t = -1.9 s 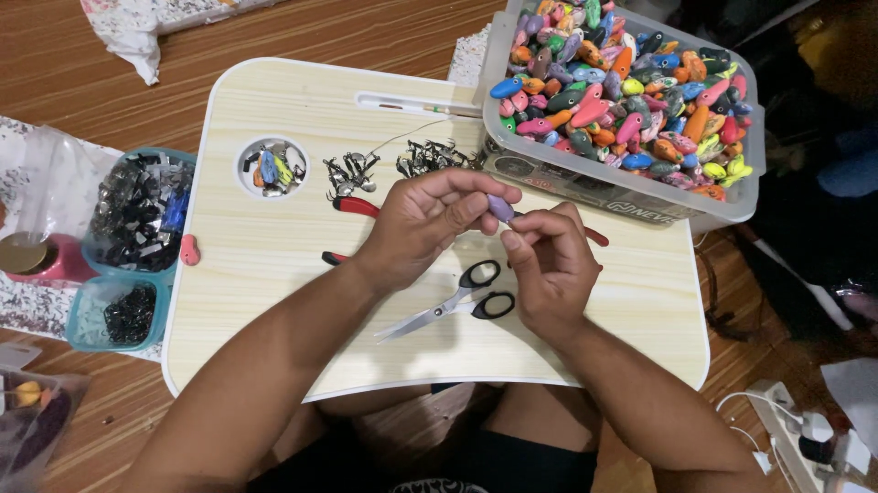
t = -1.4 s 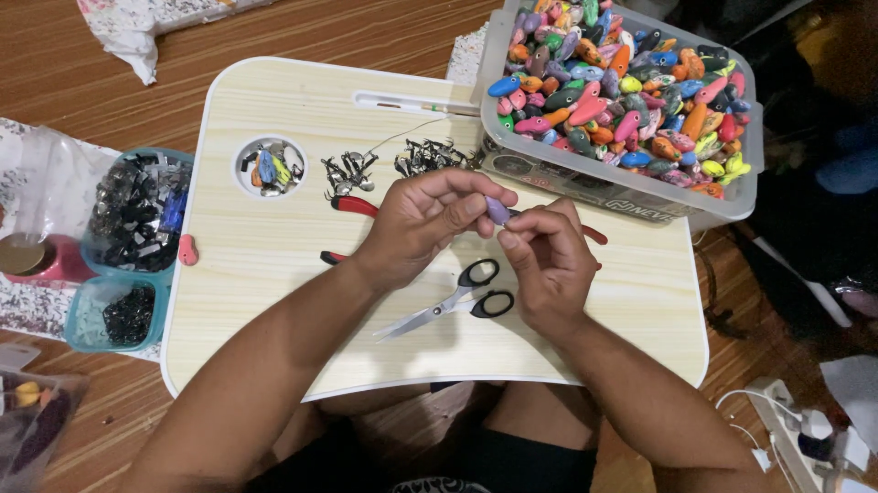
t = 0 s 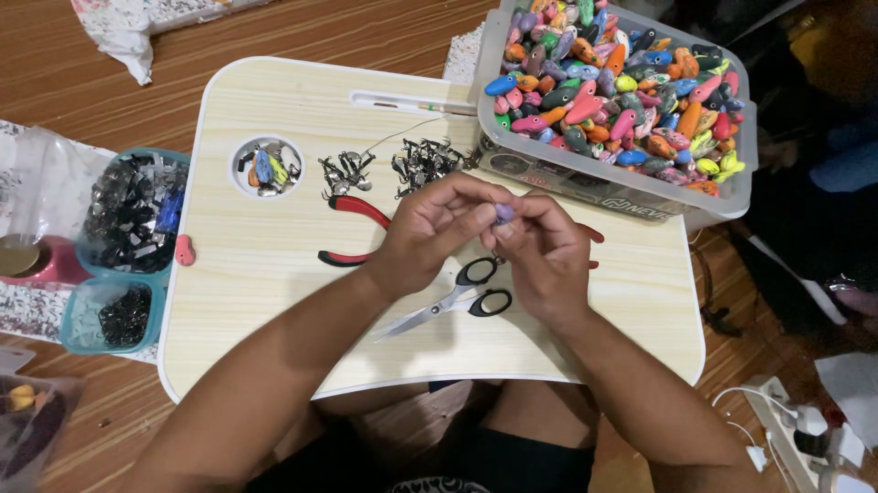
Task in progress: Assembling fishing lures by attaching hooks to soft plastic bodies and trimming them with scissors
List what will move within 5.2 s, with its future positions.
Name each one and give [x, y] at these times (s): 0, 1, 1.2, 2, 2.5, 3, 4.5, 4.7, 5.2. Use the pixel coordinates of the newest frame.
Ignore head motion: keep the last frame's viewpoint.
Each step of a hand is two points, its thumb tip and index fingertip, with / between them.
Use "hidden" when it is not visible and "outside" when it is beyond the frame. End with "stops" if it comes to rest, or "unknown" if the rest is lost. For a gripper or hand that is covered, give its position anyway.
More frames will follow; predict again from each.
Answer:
purple fishing lure with wire and hook: [503, 214] [491, 214] [483, 188] [496, 205] [498, 208] [500, 211] [504, 225] [490, 199] [455, 159]
clear plastic bin of colorful lure bodies: [615, 101] [615, 101] [615, 101] [615, 101] [615, 101] [615, 101] [615, 101] [615, 101] [633, 101]
left hand: [486, 213]/[505, 198] [502, 231]/[492, 198] [484, 188]/[482, 166] [482, 201]/[499, 181] [485, 205]/[502, 185] [488, 208]/[503, 187] [495, 224]/[504, 213] [474, 196]/[489, 182] [437, 150]/[452, 129]
right hand: [500, 227]/[501, 212] [483, 234]/[489, 220] [495, 218]/[498, 207] [505, 228]/[507, 217] [507, 227]/[510, 217] [510, 225]/[510, 219] [503, 233]/[496, 225] [493, 227]/[501, 206] [590, 172]/[613, 161]

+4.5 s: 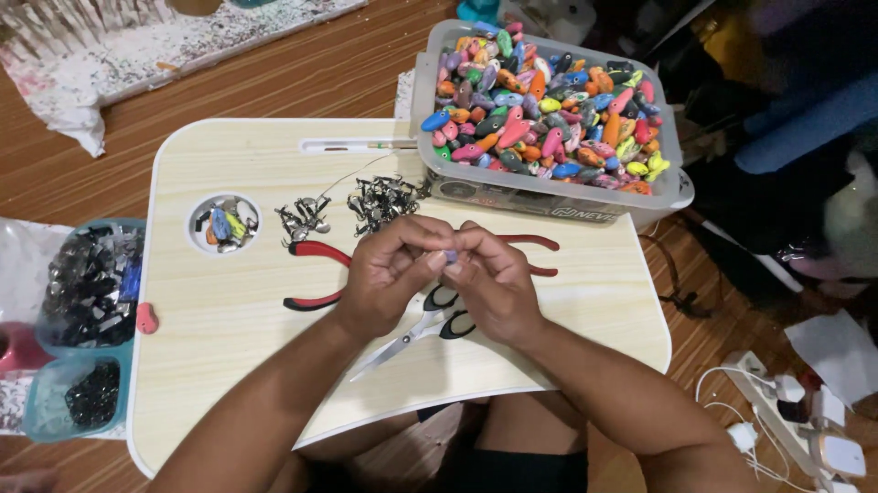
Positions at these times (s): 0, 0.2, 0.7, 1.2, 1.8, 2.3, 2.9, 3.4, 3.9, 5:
purple fishing lure with wire and hook: [450, 256] [435, 234] [396, 202] [406, 210] [415, 212] [437, 221] [448, 239] [455, 243] [447, 233] [449, 246]
left hand: [440, 256]/[448, 245] [418, 233]/[431, 218] [377, 197]/[390, 175] [390, 204]/[403, 182] [402, 203]/[413, 183] [425, 212]/[436, 193] [438, 232]/[451, 216] [444, 236]/[462, 218] [435, 228]/[453, 210] [457, 245]/[440, 223]
right hand: [451, 263]/[444, 257] [442, 259]/[447, 239] [526, 196]/[544, 184] [501, 183]/[517, 174] [541, 181]/[548, 174] [485, 220]/[489, 210] [493, 234]/[486, 224] [458, 272]/[480, 258] [454, 265]/[473, 252] [443, 269]/[453, 259]

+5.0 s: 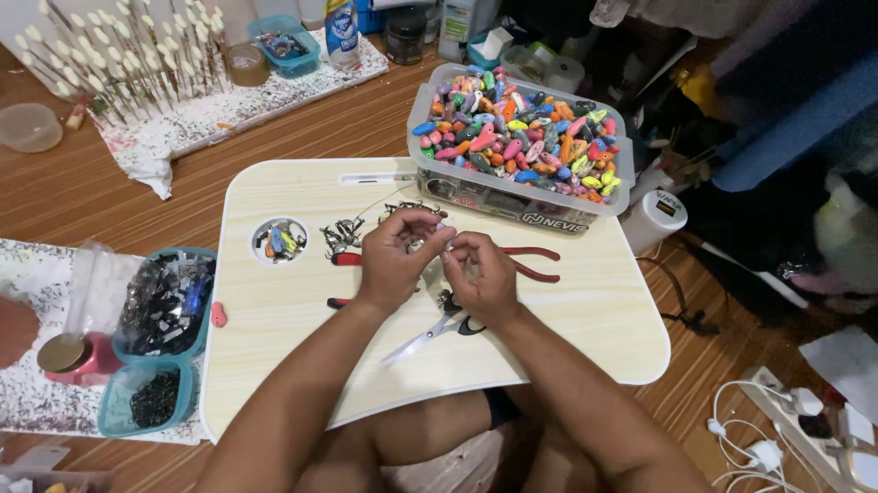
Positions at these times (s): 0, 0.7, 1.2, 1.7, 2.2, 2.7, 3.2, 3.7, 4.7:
purple fishing lure with wire and hook: [446, 236] [449, 229] [409, 200] [434, 216] [444, 223] [430, 229] [425, 220] [431, 227] [422, 231]
left hand: [452, 233]/[439, 219] [448, 231]/[445, 211] [398, 197]/[406, 177] [434, 220]/[432, 201] [449, 229]/[447, 212] [438, 223]/[437, 215] [435, 218]/[436, 204] [440, 229]/[439, 213] [431, 238]/[432, 228]
right hand: [443, 254]/[450, 245] [459, 246]/[456, 239] [430, 233]/[427, 222] [437, 233]/[435, 229] [460, 228]/[459, 207] [507, 199]/[508, 195] [450, 220]/[453, 195] [448, 223]/[443, 218] [449, 229]/[444, 230]

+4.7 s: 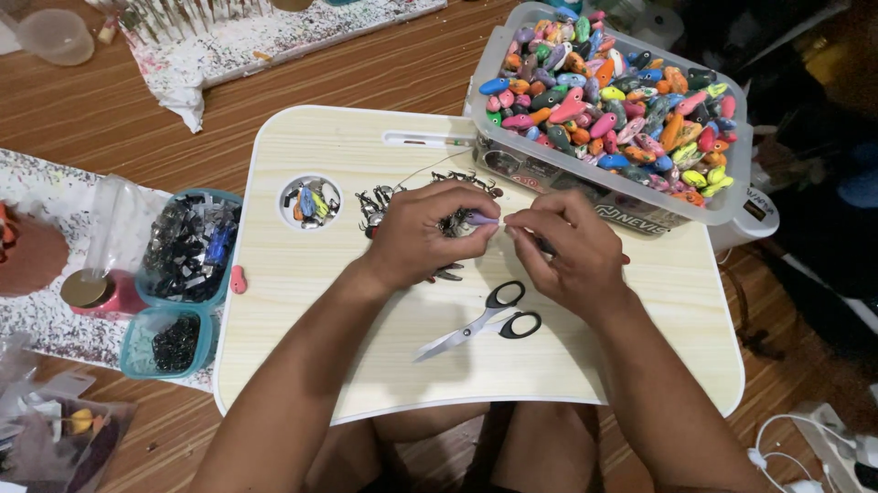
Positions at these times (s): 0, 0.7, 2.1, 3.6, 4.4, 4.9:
purple fishing lure with wire and hook: [481, 220] [475, 230] [517, 195] [542, 209] [520, 214] [523, 213]
left hand: [491, 230]/[495, 218] [490, 242]/[488, 232] [493, 199]/[487, 176] [513, 218]/[512, 212] [497, 221]/[500, 214] [502, 217]/[500, 211]
right hand: [515, 221]/[509, 222] [529, 228]/[518, 237] [527, 202]/[527, 185] [550, 216]/[554, 193] [519, 221]/[521, 203] [524, 220]/[526, 203]

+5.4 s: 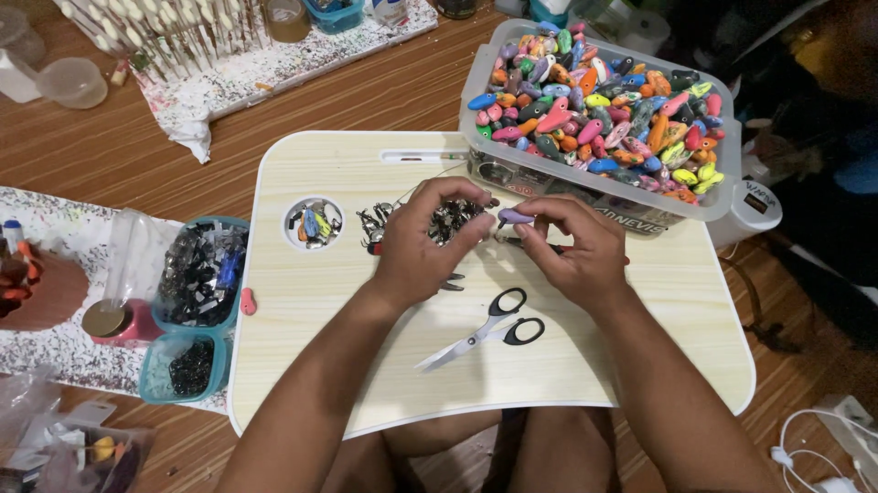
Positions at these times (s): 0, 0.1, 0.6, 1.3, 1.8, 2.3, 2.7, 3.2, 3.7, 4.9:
purple fishing lure with wire and hook: [516, 216] [514, 218] [509, 222] [513, 215] [498, 224] [493, 244] [487, 241] [499, 220] [507, 216] [506, 230]
left hand: [490, 220]/[481, 197] [479, 208]/[485, 196] [489, 221]/[493, 214] [490, 223]/[496, 217] [476, 214]/[489, 208] [492, 231]/[500, 219] [488, 222]/[493, 223] [497, 230]/[493, 206] [491, 226]/[492, 213] [491, 226]/[496, 204]
right hand: [521, 222]/[523, 206] [517, 223]/[521, 210] [528, 229]/[525, 214] [544, 208]/[545, 206] [518, 220]/[514, 215] [510, 226]/[508, 223] [511, 230]/[510, 229] [515, 220]/[511, 211] [527, 210]/[525, 203] [522, 223]/[518, 216]

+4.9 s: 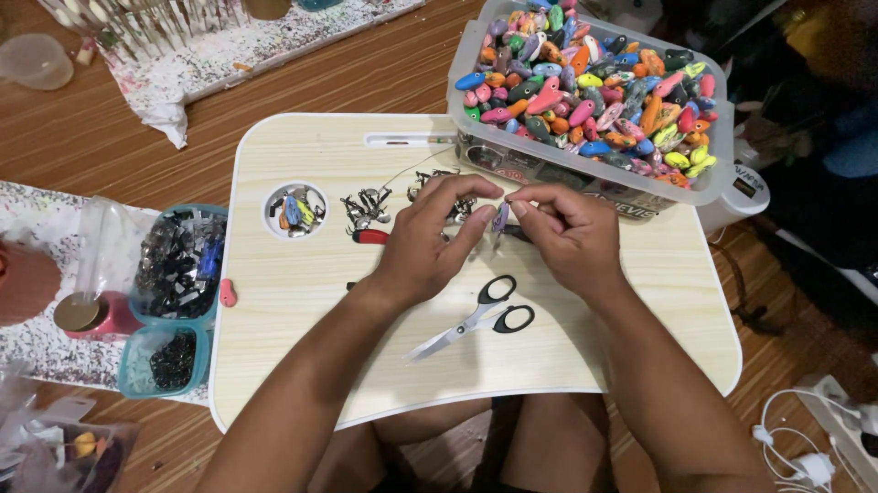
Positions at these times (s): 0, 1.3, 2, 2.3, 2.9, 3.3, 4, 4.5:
purple fishing lure with wire and hook: [501, 218] [487, 216] [488, 216] [490, 208] [461, 185] [474, 197] [485, 206] [487, 212]
left hand: [486, 214]/[491, 192] [493, 210]/[499, 212] [495, 225]/[494, 207] [489, 219]/[479, 200] [454, 179]/[440, 165] [475, 193]/[460, 177] [483, 206]/[472, 200] [482, 209]/[476, 197]
right hand: [516, 211]/[513, 203] [511, 208]/[511, 202] [512, 197]/[515, 195] [512, 203]/[503, 199] [487, 219]/[484, 209] [488, 221]/[489, 209] [506, 220]/[510, 217] [491, 234]/[505, 214]

